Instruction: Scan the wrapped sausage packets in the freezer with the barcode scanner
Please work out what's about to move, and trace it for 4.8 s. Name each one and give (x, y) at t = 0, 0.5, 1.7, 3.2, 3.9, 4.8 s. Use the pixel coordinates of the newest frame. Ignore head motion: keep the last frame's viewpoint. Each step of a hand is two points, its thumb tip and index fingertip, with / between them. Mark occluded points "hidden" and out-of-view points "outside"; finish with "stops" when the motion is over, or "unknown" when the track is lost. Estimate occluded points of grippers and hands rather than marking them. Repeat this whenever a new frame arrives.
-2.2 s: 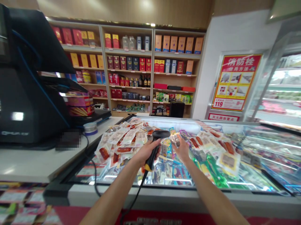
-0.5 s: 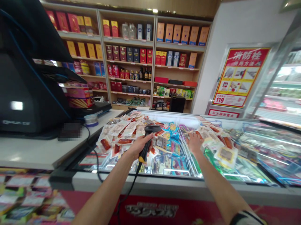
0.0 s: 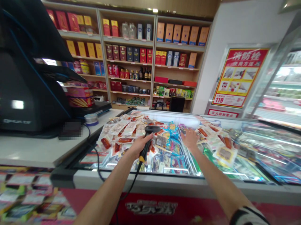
black and yellow barcode scanner: (149, 136) (145, 138) (141, 136) (153, 136) (144, 136) (141, 136)
small clear packet of dark snack: (161, 142) (168, 136) (190, 136) hidden hidden hidden
small clear packet of dark snack: hidden hidden hidden (173, 132) (187, 134) hidden
left hand: (153, 134)/(152, 143) (150, 135)/(149, 143) (145, 134)/(144, 141) (158, 136)/(156, 143) (148, 133)/(147, 140) (145, 134)/(143, 140)
right hand: (183, 134)/(186, 131) (167, 140)/(171, 131) (187, 136)/(189, 131) (172, 135)/(176, 128) (186, 136)/(187, 133) (162, 134)/(163, 132)

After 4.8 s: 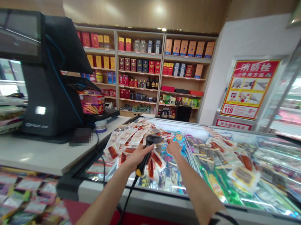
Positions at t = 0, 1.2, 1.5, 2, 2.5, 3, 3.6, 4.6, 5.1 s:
black and yellow barcode scanner: (150, 147) (158, 145) (159, 145) (160, 144) (147, 144) (138, 144) (154, 147) (160, 146) (151, 147)
wrapped red sausage packet: (168, 142) (181, 141) (181, 141) (181, 139) (199, 145) (194, 149) stops
wrapped red sausage packet: (157, 160) (157, 160) (157, 160) (157, 160) (157, 160) (154, 159) (171, 151) (185, 143) (202, 149)
wrapped red sausage packet: (150, 168) (150, 168) (150, 168) (150, 168) (150, 168) (150, 168) (165, 155) stops
left hand: (154, 145)/(151, 152) (162, 144)/(160, 153) (163, 142)/(162, 152) (166, 141)/(164, 149) (151, 142)/(150, 149) (143, 142)/(143, 149) (158, 145)/(156, 152) (165, 144)/(162, 151) (155, 145)/(153, 152)
right hand: (170, 145)/(170, 142) (181, 146)/(182, 143) (181, 146)/(182, 143) (181, 145)/(182, 142) (199, 148)/(201, 147) (149, 171)/(149, 157) (171, 151)/(172, 144) (184, 144)/(187, 139) (175, 149)/(178, 144)

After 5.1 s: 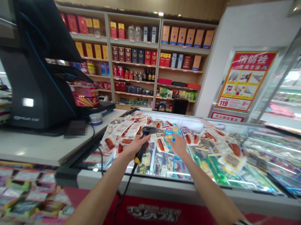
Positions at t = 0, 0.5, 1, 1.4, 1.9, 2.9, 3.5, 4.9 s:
black and yellow barcode scanner: (146, 137) (150, 138) (155, 137) (158, 137) (159, 135) (146, 135) (147, 136) (156, 135)
wrapped red sausage packet: (161, 145) (175, 136) (177, 133) (179, 134) (179, 133) (193, 141) (193, 141) hidden
small clear snack packet: hidden hidden hidden hidden hidden hidden (167, 136) (188, 136)
left hand: (151, 136)/(149, 142) (155, 136)/(152, 143) (160, 136)/(158, 142) (162, 135)/(160, 142) (163, 134)/(162, 141) (151, 133)/(149, 138) (152, 134)/(150, 140) (161, 134)/(158, 139)
right hand: (171, 140)/(173, 135) (175, 139)/(177, 132) (176, 136)/(179, 130) (178, 136)/(181, 130) (178, 136)/(181, 130) (174, 132)/(176, 130) (166, 139)/(172, 131) (187, 140)/(187, 135)

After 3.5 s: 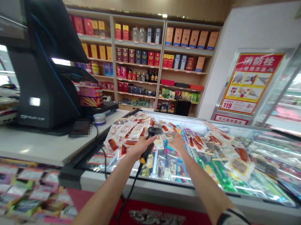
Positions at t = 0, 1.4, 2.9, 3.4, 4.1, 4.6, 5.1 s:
black and yellow barcode scanner: (151, 138) (160, 137) (161, 138) (165, 137) (165, 137) (150, 135) (149, 136)
small clear snack packet: (170, 137) (192, 138) hidden hidden hidden hidden hidden
wrapped red sausage packet: hidden hidden (180, 136) (182, 135) (179, 136) (197, 140) (199, 145)
left hand: (157, 136)/(154, 142) (166, 136)/(162, 141) (167, 137)/(163, 143) (171, 136)/(167, 143) (171, 136)/(167, 143) (156, 133)/(153, 139) (155, 134)/(152, 140)
right hand: (170, 140)/(175, 133) (191, 142)/(191, 137) (181, 140)/(181, 133) (183, 139)/(183, 132) (179, 139)/(181, 132) (197, 140)/(198, 138) (163, 138)/(168, 134)

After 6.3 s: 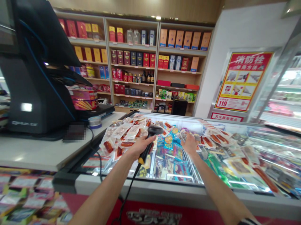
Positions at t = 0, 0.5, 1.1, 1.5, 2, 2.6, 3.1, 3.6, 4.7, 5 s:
black and yellow barcode scanner: (151, 137) (144, 137) (144, 138) (150, 137) (148, 135) (146, 131) (146, 133) (149, 136) (155, 139) (156, 138)
small clear packet of dark snack: (184, 135) (188, 139) (193, 143) (193, 143) hidden hidden hidden hidden hidden hidden
wrapped red sausage packet: (164, 132) (164, 132) (165, 132) (170, 131) (191, 132) (200, 138) stops
wrapped red sausage packet: (168, 125) (168, 125) (168, 125) (168, 125) (168, 125) (167, 124) (172, 132) (171, 135) (178, 134) (179, 134)
left hand: (156, 136)/(154, 142) (149, 136)/(147, 142) (149, 137)/(146, 142) (154, 135)/(152, 141) (153, 133)/(151, 139) (151, 130)/(149, 136) (149, 131)/(148, 137) (154, 135)/(151, 140) (159, 137)/(157, 143) (160, 137)/(158, 142)
right hand: (183, 140)/(185, 134) (179, 135)/(181, 130) (168, 136)/(169, 131) (171, 135)/(173, 130) (191, 135)/(194, 132) (171, 126)/(172, 125) (174, 133)/(172, 132) (171, 139)/(171, 134) (176, 137)/(178, 129) (178, 136)/(180, 128)

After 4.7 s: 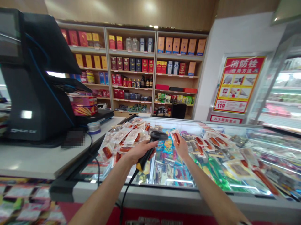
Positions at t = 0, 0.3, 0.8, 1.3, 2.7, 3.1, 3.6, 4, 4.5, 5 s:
black and yellow barcode scanner: (154, 143) (155, 142) (140, 141) (135, 143) (145, 138) (138, 138) (130, 141) (127, 142) (140, 140) (148, 139)
wrapped red sausage packet: (176, 138) (177, 138) (199, 139) (197, 142) hidden hidden hidden hidden hidden hidden
flat pale snack packet: (152, 145) (152, 145) (152, 145) (151, 143) (188, 136) (202, 134) (202, 142) stops
small clear packet of dark snack: hidden hidden hidden hidden hidden hidden (151, 131) (154, 132) (163, 132) (171, 133)
left hand: (158, 142)/(156, 148) (159, 141)/(157, 147) (144, 139)/(142, 145) (140, 141)/(138, 148) (150, 136)/(148, 142) (142, 136)/(141, 142) (135, 138)/(133, 146) (132, 139)/(132, 147) (144, 139)/(143, 145) (152, 136)/(152, 143)
right hand: (176, 140)/(177, 133) (177, 140)/(179, 132) (198, 137)/(201, 133) (151, 143)/(157, 137) (194, 137)/(193, 132) (200, 132)/(201, 128) (152, 134)/(155, 131) (154, 133)/(158, 131) (162, 136)/(167, 128) (169, 138)/(174, 129)

